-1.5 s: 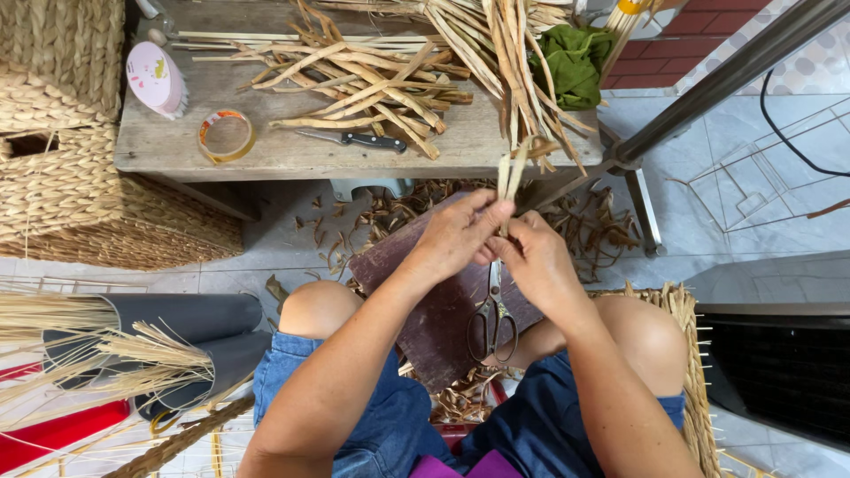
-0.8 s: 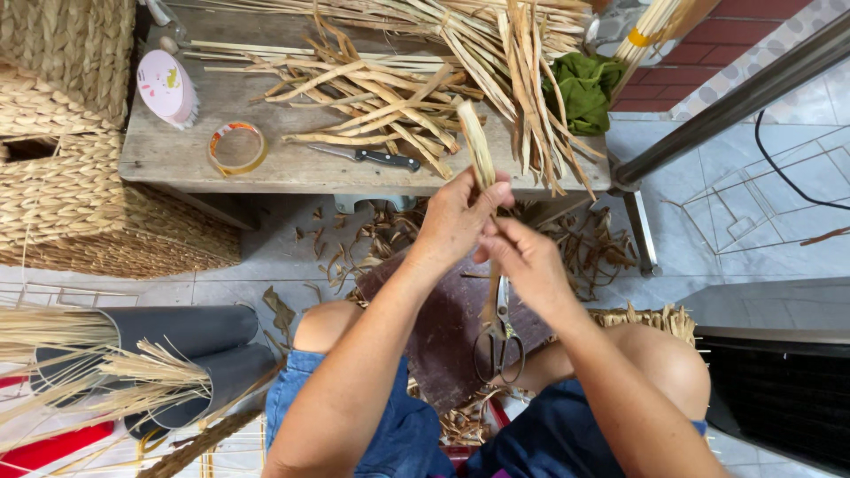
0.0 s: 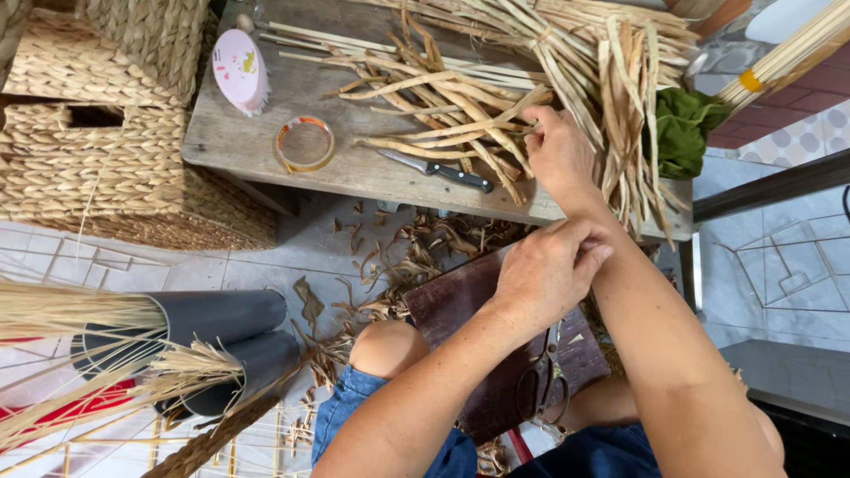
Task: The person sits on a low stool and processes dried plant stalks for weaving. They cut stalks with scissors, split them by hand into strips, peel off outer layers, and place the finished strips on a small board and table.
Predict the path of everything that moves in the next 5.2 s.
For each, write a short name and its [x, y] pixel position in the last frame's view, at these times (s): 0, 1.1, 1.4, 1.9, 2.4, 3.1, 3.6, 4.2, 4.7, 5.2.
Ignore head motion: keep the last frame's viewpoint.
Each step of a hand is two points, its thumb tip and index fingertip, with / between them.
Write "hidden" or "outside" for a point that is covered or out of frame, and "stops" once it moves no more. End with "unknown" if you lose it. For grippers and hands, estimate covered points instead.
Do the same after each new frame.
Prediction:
long dried plant stalk: [521, 117] [584, 281] [617, 287] [624, 301] [620, 298] [615, 311] [619, 303] [608, 311] [603, 276] [599, 273]
left hand: [603, 251]/[598, 239] [584, 259]/[582, 240] [600, 294]/[607, 276] [606, 304]/[610, 295] [617, 308]/[616, 293] [610, 312]/[607, 303] [612, 303]/[611, 291] [609, 304]/[604, 295] [573, 260]/[576, 259] [604, 288]/[587, 252]
right hand: [531, 134]/[527, 114] [600, 316]/[585, 300] [644, 301]/[651, 281] [634, 309]/[645, 295] [623, 305]/[637, 293] [616, 308]/[631, 306] [627, 302]/[636, 296] [615, 296]/[613, 291] [660, 282]/[648, 272] [629, 272]/[634, 265]

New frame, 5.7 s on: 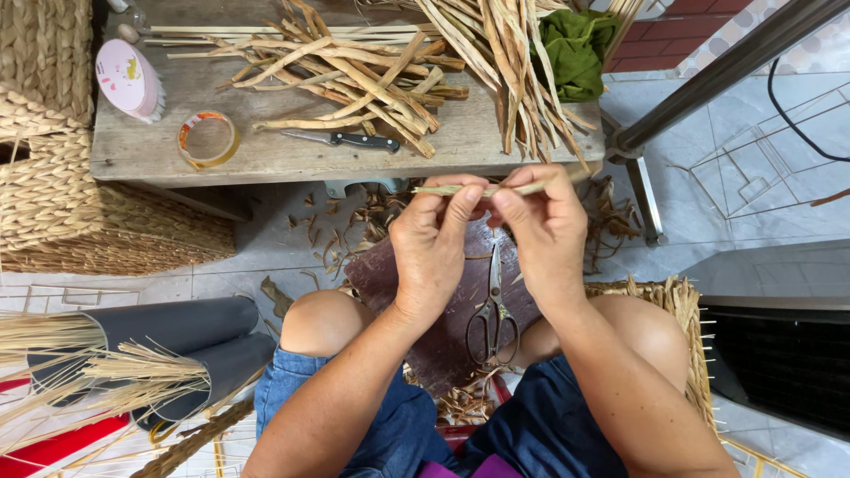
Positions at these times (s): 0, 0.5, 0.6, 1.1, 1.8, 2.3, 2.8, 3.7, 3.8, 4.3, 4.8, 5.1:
long dried plant stalk: [489, 194] [487, 195] [485, 196] [494, 196] [496, 192] [489, 193] [484, 194] [488, 196] [488, 194] [491, 194] [496, 191] [487, 151]
left hand: [472, 188]/[478, 181] [473, 181]/[471, 181] [462, 179]/[463, 185] [490, 198]/[485, 189] [487, 196]/[481, 189] [462, 180]/[456, 178] [461, 181]/[464, 180] [455, 179]/[460, 182] [463, 184]/[468, 187] [444, 176]/[453, 181] [486, 212]/[483, 217] [488, 202]/[485, 191]
right hand: [502, 193]/[514, 183] [535, 176]/[532, 176] [540, 177]/[535, 179] [520, 182]/[527, 178] [515, 183]/[522, 179] [507, 188]/[514, 184] [483, 199]/[492, 190] [490, 199]/[501, 183] [492, 197]/[497, 191] [514, 185]/[521, 182] [494, 210]/[490, 190] [495, 218]/[489, 210]

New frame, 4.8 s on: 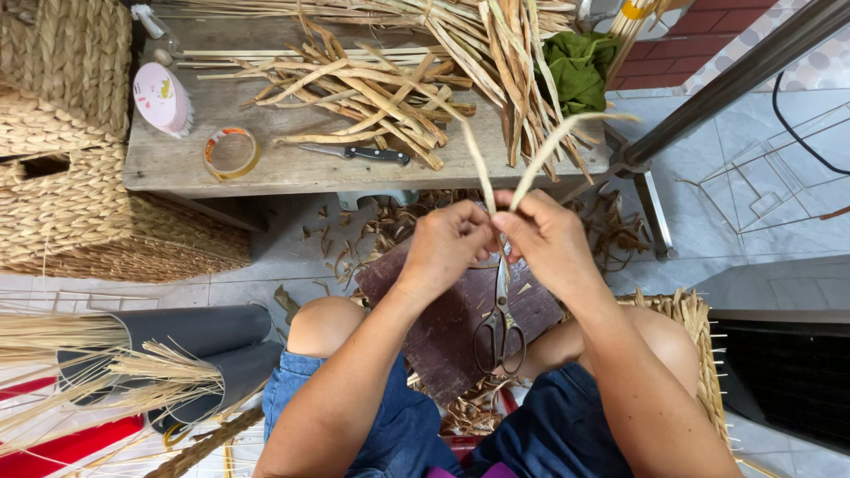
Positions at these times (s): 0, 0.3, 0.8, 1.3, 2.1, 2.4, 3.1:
long dried plant stalk: [502, 202] [493, 163] [451, 114] [541, 71] hidden hidden hidden
thick tan dried plant stalk: hidden hidden hidden hidden [442, 88] [490, 134] [534, 210]
left hand: [492, 222]/[489, 228] [494, 212]/[492, 202] [426, 133]/[406, 93] [368, 121]/[354, 102] [338, 126]/[333, 112] [456, 165]/[442, 135] [518, 230]/[511, 208]
right hand: [500, 221]/[497, 201] [501, 228]/[495, 220] [496, 205]/[483, 199] [539, 104]/[553, 83] [458, 99]/[466, 95] [529, 149]/[537, 135] [546, 218]/[559, 205]

